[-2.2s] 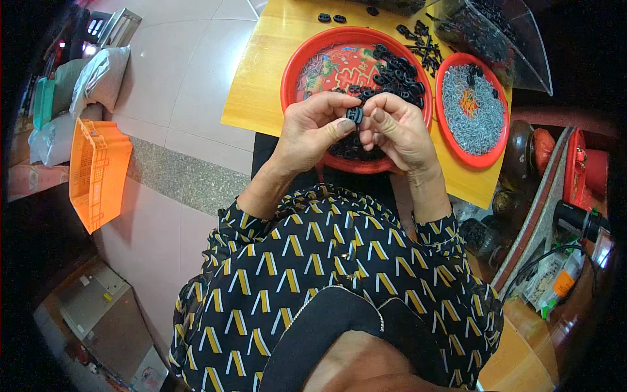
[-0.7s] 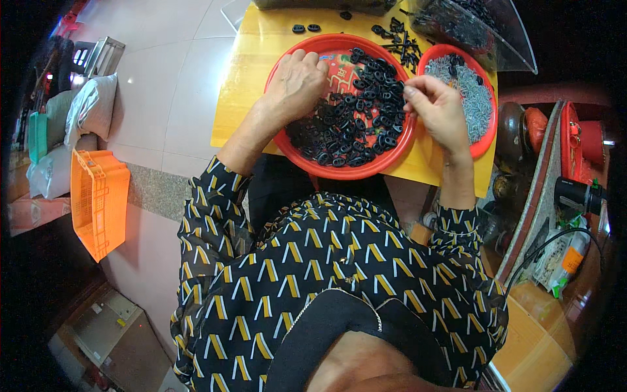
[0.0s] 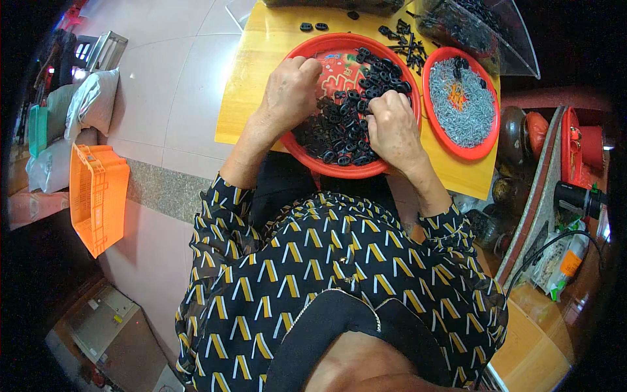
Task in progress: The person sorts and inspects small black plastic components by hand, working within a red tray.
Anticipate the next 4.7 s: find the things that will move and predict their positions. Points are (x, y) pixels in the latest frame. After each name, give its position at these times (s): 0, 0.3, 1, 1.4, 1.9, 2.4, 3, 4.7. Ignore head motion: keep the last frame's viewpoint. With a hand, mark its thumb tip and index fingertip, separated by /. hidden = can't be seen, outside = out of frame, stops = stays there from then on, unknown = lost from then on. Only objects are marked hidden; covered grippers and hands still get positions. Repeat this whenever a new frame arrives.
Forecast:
small black plastic plunger: (382, 99) (369, 104) (330, 100) (331, 80) (350, 95) (360, 106) (350, 115) (383, 107)
left hand: (316, 81)/(315, 76) (319, 84)/(321, 77) (323, 102)/(324, 92) (315, 95)/(315, 94) (319, 103)/(320, 100) (327, 111)/(327, 109) (327, 109)/(330, 110) (355, 93)/(358, 84)
right hand: (374, 114)/(375, 112) (369, 111)/(373, 108) (332, 104)/(331, 104) (337, 83)/(337, 82) (352, 98)/(349, 88) (368, 107)/(361, 104) (354, 115)/(351, 109) (386, 111)/(384, 107)

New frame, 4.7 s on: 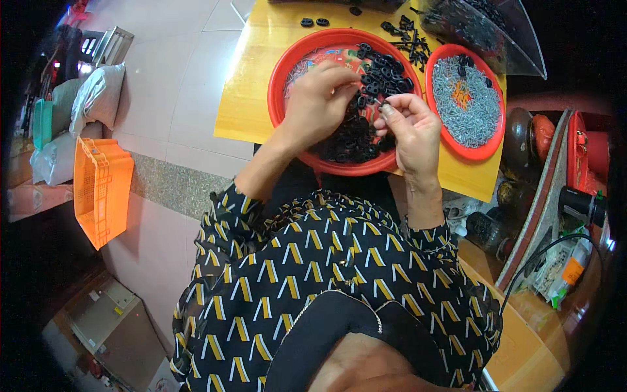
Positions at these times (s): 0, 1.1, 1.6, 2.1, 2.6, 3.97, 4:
small black plastic plunger: (383, 103) (358, 112) (350, 116) (350, 118) (346, 117) hidden hidden
left hand: (354, 89)/(357, 79) (329, 110)/(335, 94) (327, 118)/(335, 102) (331, 122)/(337, 106) (334, 120)/(340, 106) (330, 114)/(337, 96) (329, 114)/(336, 96)
right hand: (385, 107)/(384, 103) (363, 114)/(361, 110) (352, 117)/(354, 115) (352, 119)/(354, 117) (350, 118)/(350, 114) (361, 110)/(352, 108) (362, 111)/(353, 109)

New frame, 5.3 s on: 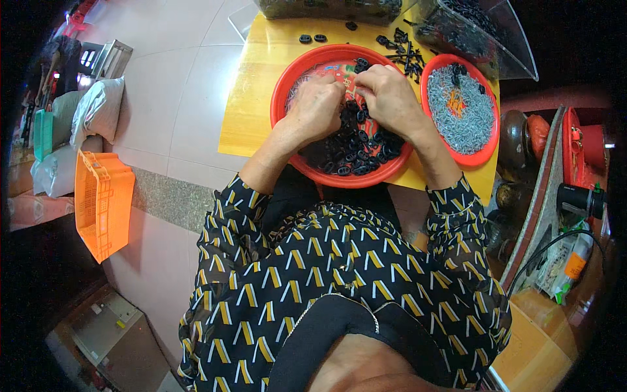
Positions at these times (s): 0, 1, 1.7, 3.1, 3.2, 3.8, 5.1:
small black plastic plunger: hidden (388, 118) (356, 128) (344, 141) (345, 142) (349, 143) (388, 132)
left hand: (337, 102)/(337, 98) (356, 101)/(352, 91) (352, 136)/(350, 132) (330, 141)/(331, 128) (331, 141)/(332, 129) (343, 143)/(344, 138) (319, 116)/(322, 110)
right hand: (363, 87)/(358, 79) (393, 117)/(387, 118) (359, 130)/(357, 129) (348, 143)/(348, 144) (348, 143)/(348, 144) (351, 148)/(352, 148) (393, 133)/(390, 132)

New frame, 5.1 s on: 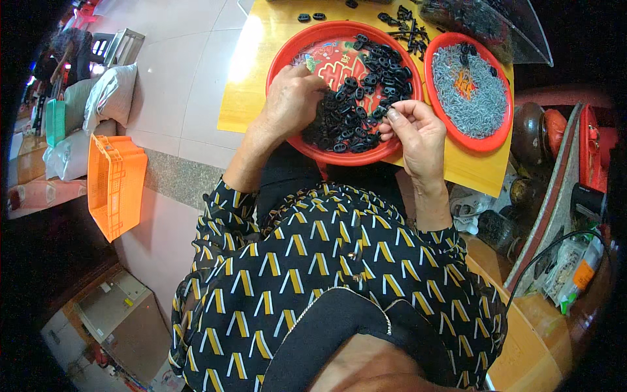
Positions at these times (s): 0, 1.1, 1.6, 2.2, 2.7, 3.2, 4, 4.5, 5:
black oval plastic cord lock: hidden (345, 97) (329, 100) (327, 103) (325, 104) (333, 104) (324, 107) (329, 110) (332, 113)
small black plastic plunger: (388, 109) (365, 99) (355, 101) (347, 106) (348, 106) (345, 100) (346, 107) (345, 108) (340, 111)
left hand: (318, 92)/(321, 86) (338, 99)/(345, 85) (327, 106)/(331, 90) (325, 110)/(330, 92) (325, 112)/(328, 94) (325, 108)/(323, 96) (324, 118)/(327, 97) (327, 122)/(331, 99) (332, 122)/(336, 101)
right hand: (392, 110)/(390, 109) (370, 103)/(367, 98) (358, 101)/(353, 99) (351, 107)/(348, 102) (351, 105)/(350, 101) (355, 100)/(348, 95) (349, 106)/(350, 104) (346, 109)/(348, 110) (344, 111)/(342, 110)

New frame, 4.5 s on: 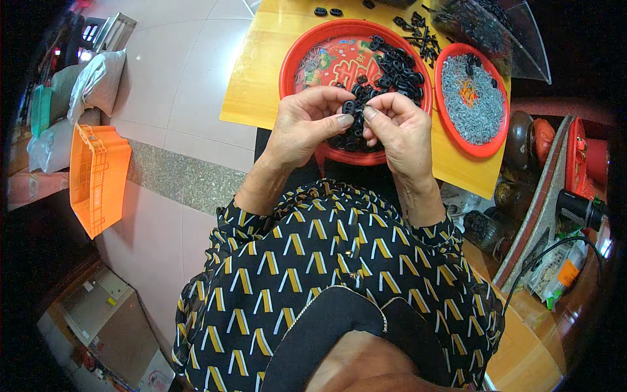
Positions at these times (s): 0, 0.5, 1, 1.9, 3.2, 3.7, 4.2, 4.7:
left hand: (347, 120)/(351, 97) (351, 120)/(355, 99) (350, 123)/(355, 104) (356, 110)/(357, 86) (334, 99)/(334, 83) (314, 61)/(318, 53) (336, 60)/(331, 53) (334, 64)/(328, 58)
right hand: (367, 108)/(367, 110) (364, 111)/(361, 109) (365, 118)/(361, 111) (370, 103)/(363, 97) (398, 47)/(395, 38) (384, 51)/(382, 48) (389, 75)/(391, 73) (384, 70)/(384, 69)

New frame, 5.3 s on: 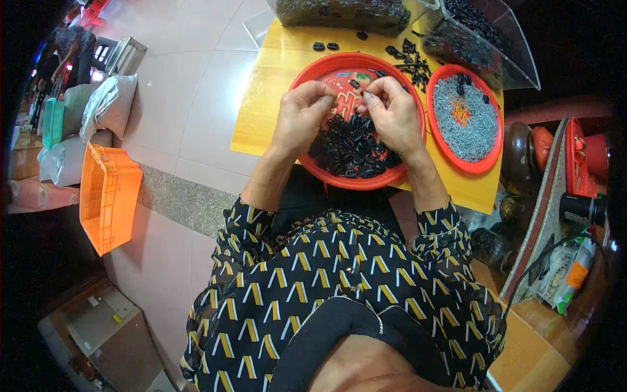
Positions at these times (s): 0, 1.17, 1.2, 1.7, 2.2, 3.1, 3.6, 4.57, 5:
small black plastic plunger: (363, 93) (342, 108) (342, 108) (349, 100) (350, 121) (353, 127) (356, 127) (413, 124) hidden
left hand: (333, 100)/(332, 97) (337, 107)/(334, 98) (336, 107)/(334, 96) (327, 99)/(325, 91) (340, 119)/(337, 109) (342, 125)/(338, 114) (351, 126)/(349, 117) (381, 98)/(394, 93) (384, 114)/(393, 107)
right hand: (367, 94)/(368, 96) (343, 110)/(340, 111) (342, 111)/(339, 112) (350, 100)/(347, 99) (354, 123)/(353, 122) (355, 129)/(353, 126) (359, 128)/(357, 128) (418, 126)/(416, 123) unknown

